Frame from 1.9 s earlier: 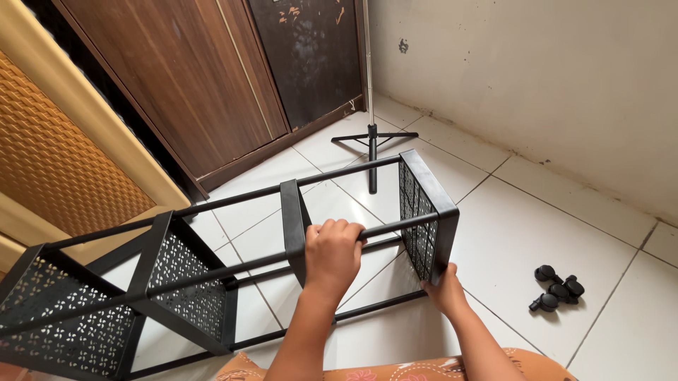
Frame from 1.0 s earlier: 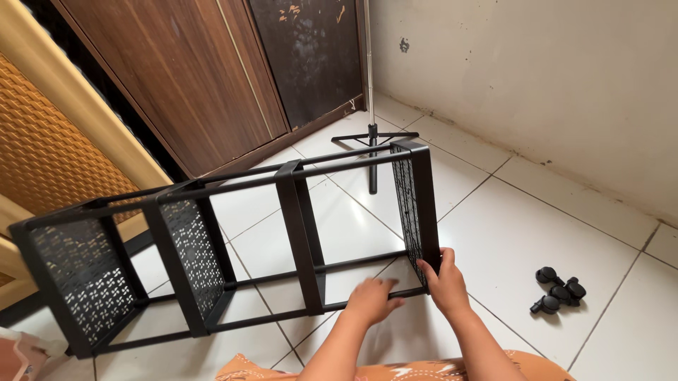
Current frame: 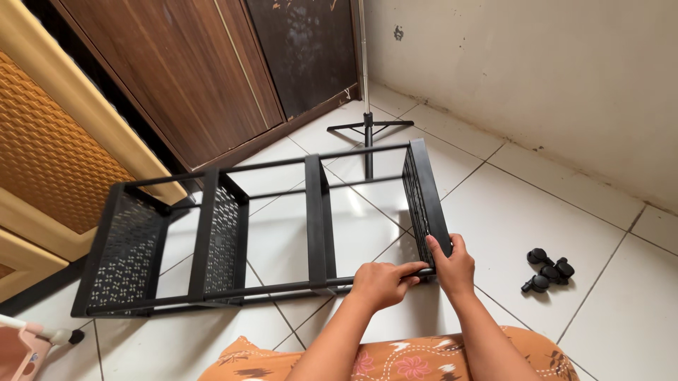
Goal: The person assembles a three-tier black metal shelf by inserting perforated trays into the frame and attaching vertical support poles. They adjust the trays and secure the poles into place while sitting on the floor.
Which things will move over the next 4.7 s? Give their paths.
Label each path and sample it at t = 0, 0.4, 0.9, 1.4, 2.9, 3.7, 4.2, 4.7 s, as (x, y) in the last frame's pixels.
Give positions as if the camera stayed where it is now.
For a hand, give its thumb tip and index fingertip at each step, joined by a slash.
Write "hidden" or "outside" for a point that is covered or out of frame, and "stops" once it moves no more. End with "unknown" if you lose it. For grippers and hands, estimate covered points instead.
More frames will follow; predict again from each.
black metal shelf rack: (270, 233) (275, 251) (275, 246) (275, 249) (265, 241) (267, 231) (253, 274) (239, 306)
left hand: (417, 279)/(425, 264) (423, 281)/(426, 268) (320, 242)/(305, 249) (325, 241)/(305, 242) (324, 153)/(297, 177) (439, 230)/(427, 225) (458, 250)/(440, 258) (398, 170)/(388, 171)
right hand: (430, 237)/(441, 242) (441, 242)/(445, 245) (439, 238)/(432, 244) (442, 237)/(446, 237) (452, 222)/(460, 203) (471, 215)/(476, 193) (470, 218)/(461, 196) (417, 173)/(425, 148)

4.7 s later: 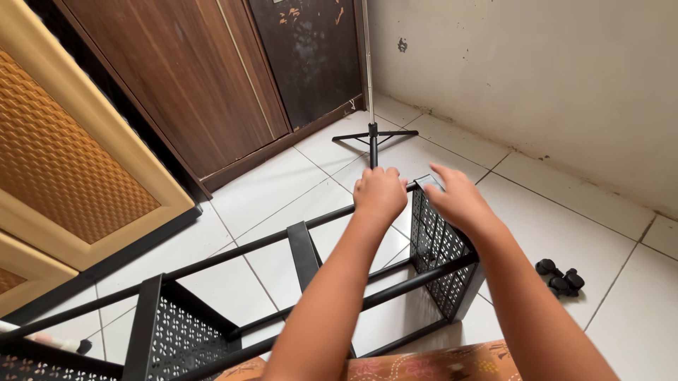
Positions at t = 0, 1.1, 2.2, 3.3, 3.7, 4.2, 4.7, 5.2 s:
left hand: (406, 182)/(397, 182) (415, 187)/(413, 182) (414, 187)/(412, 182) (414, 187)/(412, 182) (414, 188)/(411, 181) (413, 189)/(411, 181) (412, 189)/(410, 181) (412, 190)/(406, 185)
right hand: (425, 185)/(433, 161) (423, 183)/(421, 177) unknown

